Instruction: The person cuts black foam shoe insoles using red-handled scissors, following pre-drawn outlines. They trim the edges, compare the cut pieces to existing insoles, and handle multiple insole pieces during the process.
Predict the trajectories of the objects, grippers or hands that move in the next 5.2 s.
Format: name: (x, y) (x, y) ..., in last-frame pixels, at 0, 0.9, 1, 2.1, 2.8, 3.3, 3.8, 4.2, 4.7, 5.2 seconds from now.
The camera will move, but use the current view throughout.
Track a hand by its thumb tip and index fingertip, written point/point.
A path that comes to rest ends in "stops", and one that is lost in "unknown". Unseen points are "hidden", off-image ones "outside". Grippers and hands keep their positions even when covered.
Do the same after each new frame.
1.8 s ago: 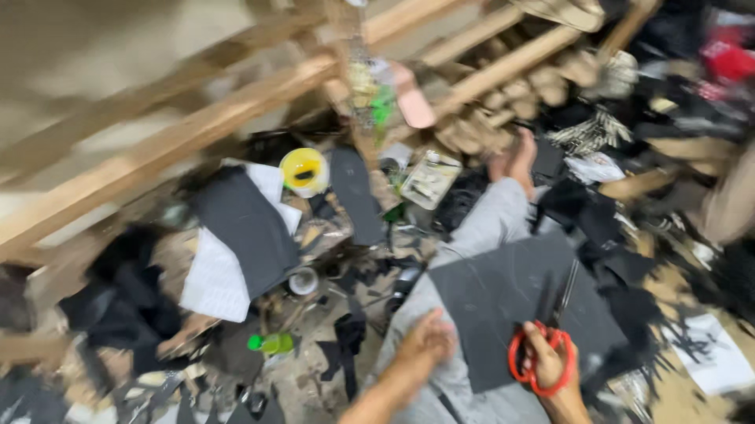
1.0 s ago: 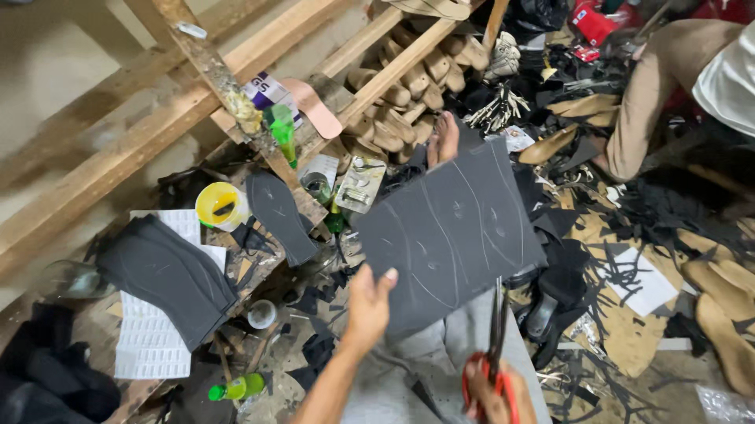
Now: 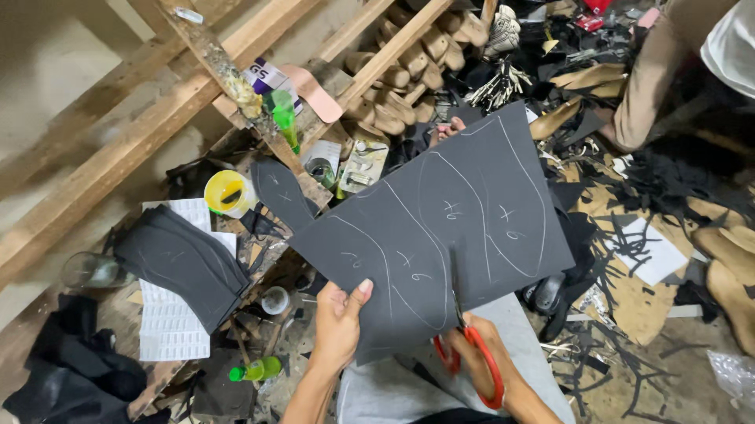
red-handled scissors: (462, 330) (425, 328) (422, 323) (441, 280) (509, 296) (452, 335) (445, 324) (446, 322) (456, 333) (455, 326)
black foam sheet with insole outlines: (436, 230) (371, 291) (370, 296) (333, 334) (344, 287) (372, 218) (398, 218) (397, 220) (408, 235) (411, 242)
left hand: (368, 283)/(368, 269) (339, 323)/(343, 305) (344, 328)/(346, 306) (318, 352)/(321, 339) (341, 314)/(341, 290) (351, 246)/(350, 226) (375, 241)/(376, 227) (379, 241)/(379, 225) (393, 252)/(398, 237) (389, 245)/(389, 237)
right hand: (449, 331)/(457, 353) (411, 327)/(439, 353) (410, 324)/(433, 348) (434, 267)/(440, 259) (490, 290)/(510, 290) (438, 351)/(444, 342) (429, 336)/(439, 331) (433, 329)/(451, 343) (436, 327)/(457, 335) (444, 330)/(449, 338)

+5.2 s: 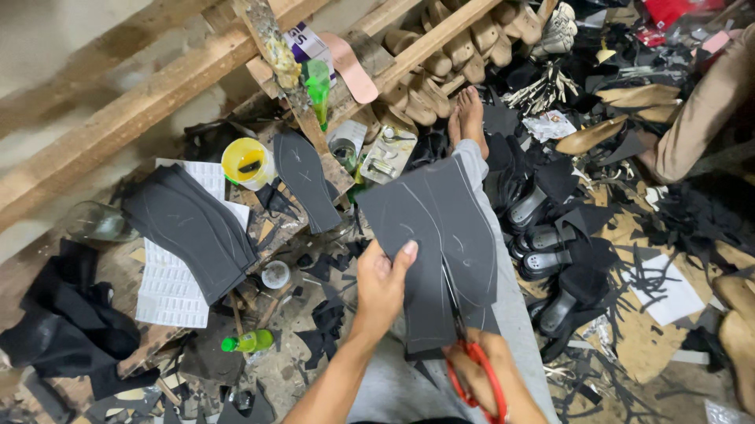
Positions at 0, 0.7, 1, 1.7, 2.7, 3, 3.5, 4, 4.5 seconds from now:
red-handled scissors: (464, 342) (476, 338) (478, 337) (450, 285) (479, 286) (498, 288) (507, 293) (493, 302) (499, 323)
black foam sheet with insole outlines: (431, 245) (444, 270) (440, 299) (413, 290) (411, 282) (228, 237) (183, 234) stops
black foam piece with insole outline: (449, 349) (449, 349) (449, 349) (449, 349) (449, 349) (449, 349) (425, 291) (430, 276) (404, 230)
left hand: (410, 246)/(411, 237) (428, 274)/(432, 260) (436, 280)/(437, 274) (420, 249)/(423, 251) (400, 262)/(391, 250) (212, 224)/(185, 219) (417, 292)/(401, 269) (423, 289)/(420, 268) (392, 243)/(386, 224)
right hand: (451, 345)/(455, 353) (464, 337)/(467, 355) (463, 340)/(477, 366) (437, 284)/(448, 301) (452, 292)/(463, 286) (473, 295)/(483, 288) (490, 301)/(510, 285) (470, 297)/(482, 294) (470, 322)/(486, 329)

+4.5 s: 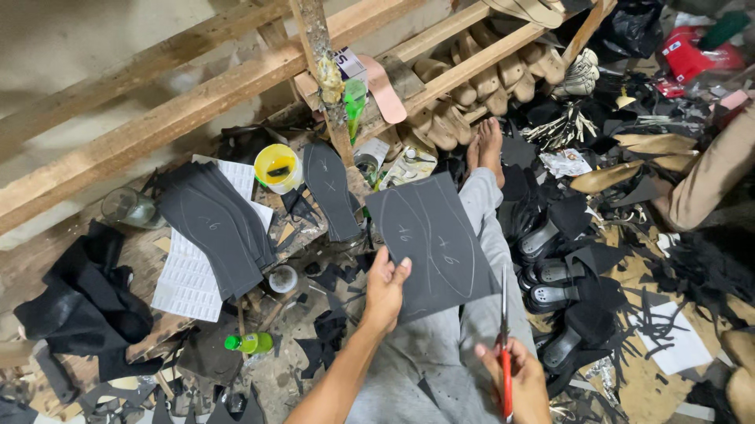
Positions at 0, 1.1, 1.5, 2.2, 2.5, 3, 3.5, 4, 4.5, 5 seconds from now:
red-handled scissors: (505, 351) (455, 340) (462, 351) (471, 335) (470, 341) (475, 331) (476, 310) (522, 333) (510, 329) (507, 332)
black foam piece with insole outline: (432, 247) (439, 226) (456, 241) (459, 268) (454, 282) (442, 295) (418, 300) (462, 294) (469, 302) (469, 307)
left hand: (407, 260)/(402, 241) (413, 252)/(409, 233) (426, 267)/(423, 248) (437, 278)/(437, 269) (428, 270)/(431, 263) (436, 273)/(438, 268) (421, 256)/(426, 256) (468, 286)/(459, 257) (462, 290)/(455, 259) (448, 285)/(440, 265)
right hand: (476, 347)/(491, 356) (440, 342)/(453, 364) (447, 342)/(457, 359) (461, 337)/(458, 345) (457, 342)/(461, 366) (456, 324)/(468, 353) (453, 294)/(463, 319) (502, 312)/(495, 325) (486, 308)/(486, 328) (481, 312)/(485, 332)

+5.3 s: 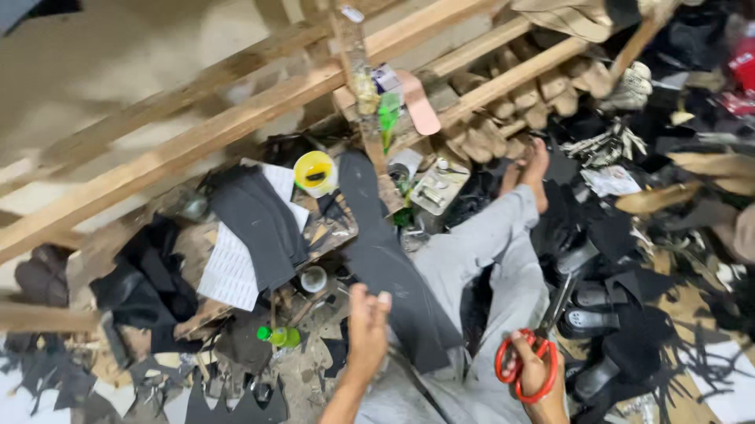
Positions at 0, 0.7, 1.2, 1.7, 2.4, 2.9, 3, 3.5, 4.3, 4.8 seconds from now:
red-handled scissors: (538, 342) (542, 337) (541, 334) (540, 344) (511, 361) (523, 368) (522, 368) (490, 359) (475, 349) (471, 357)
black foam piece with insole outline: (401, 297) (257, 217) (263, 217) (294, 248) (431, 311) (417, 294) (416, 287) (404, 282) (396, 290) (392, 288)
left hand: (387, 296)/(375, 285) (281, 221)/(237, 205) (286, 231)/(236, 202) (296, 234)/(282, 239) (467, 349)/(463, 312) (459, 310)/(444, 277) (460, 304)/(446, 274) (452, 289)/(429, 254) (449, 295)/(421, 261) (448, 293)/(422, 260)
right hand: (514, 324)/(509, 335) (511, 309)/(507, 318) (511, 308)/(507, 316) (511, 323)/(507, 330) (493, 359)/(497, 337) (508, 359)/(515, 367) (506, 362)/(513, 370) (479, 370)/(478, 358) (459, 349)/(463, 341) (459, 353)/(461, 373)

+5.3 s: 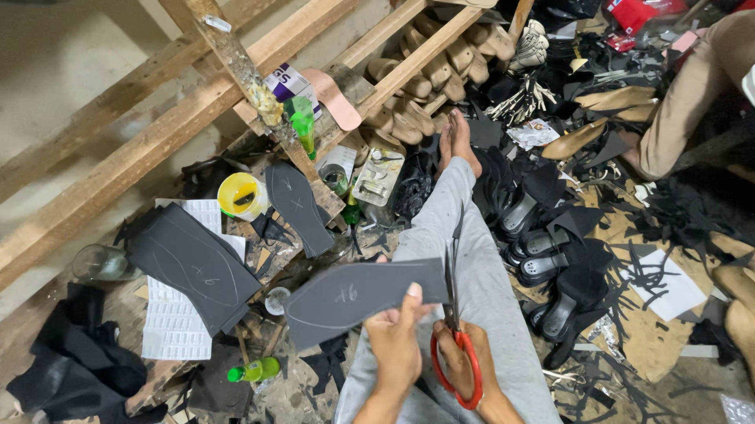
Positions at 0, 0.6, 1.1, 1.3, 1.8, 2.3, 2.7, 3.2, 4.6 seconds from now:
red-handled scissors: (454, 330) (398, 409) (429, 403) stops
black foam piece with insole outline: (363, 294) (412, 226) (422, 266) (427, 262) (436, 270) (447, 278) (489, 277) (478, 280) (395, 269)
black pointed mule shoe: (571, 302) (571, 302) (592, 291) (592, 281) (601, 282) (459, 332) (391, 282) (397, 300) (432, 319)
left hand: (414, 288)/(387, 263) (421, 245)/(420, 227) (420, 274)/(421, 259) (425, 270)/(423, 258) (427, 264)/(427, 268) (435, 293)/(442, 304) (392, 290)/(347, 252) (361, 291)/(409, 275) (420, 290)/(420, 281)
right hand: (439, 323)/(445, 348) (424, 379)/(425, 366) (563, 304)/(572, 302) (561, 284)/(605, 289) (581, 301)/(587, 285) (458, 320)/(458, 305) (491, 317)/(484, 284) (513, 317)/(470, 309) (442, 340)/(437, 309)

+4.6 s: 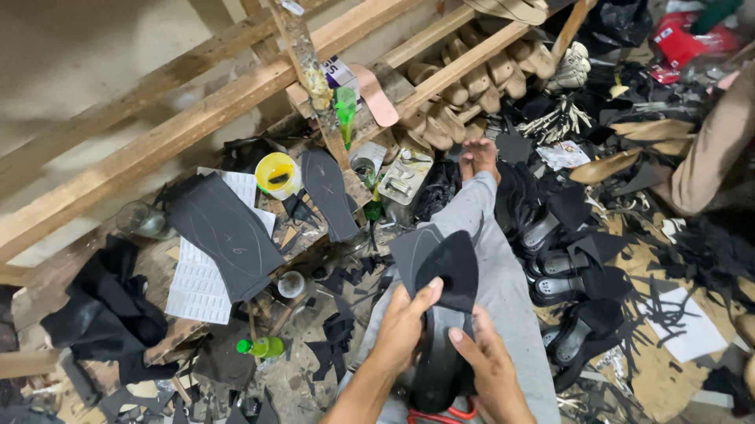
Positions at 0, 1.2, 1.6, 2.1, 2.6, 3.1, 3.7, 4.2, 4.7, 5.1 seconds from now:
black foam piece with insole outline: (415, 259) (391, 245) (391, 246) (412, 284) (416, 289) (337, 238) (341, 236) (337, 243) (364, 237) (402, 281)
black pointed mule shoe: (445, 312) (428, 295) (429, 296) (431, 294) (432, 292) (398, 287) (407, 292) (406, 293) (414, 291) (496, 273)
left hand: (437, 281)/(437, 275) (365, 254)/(437, 235) (364, 259)/(437, 238) (354, 262)/(441, 245) (413, 263)/(440, 245) (387, 267)/(395, 226) (386, 270)/(402, 229) (380, 276)/(397, 231) (384, 258)/(409, 231) (388, 252)/(403, 245)
right hand: (453, 333)/(451, 304) (427, 347)/(444, 305) (426, 347)/(444, 304) (441, 340)/(448, 302) (441, 334)/(445, 299) (434, 355)/(457, 317) (430, 353)/(428, 341) (424, 359)/(428, 345) (445, 343)/(439, 334) (524, 314)/(500, 321)

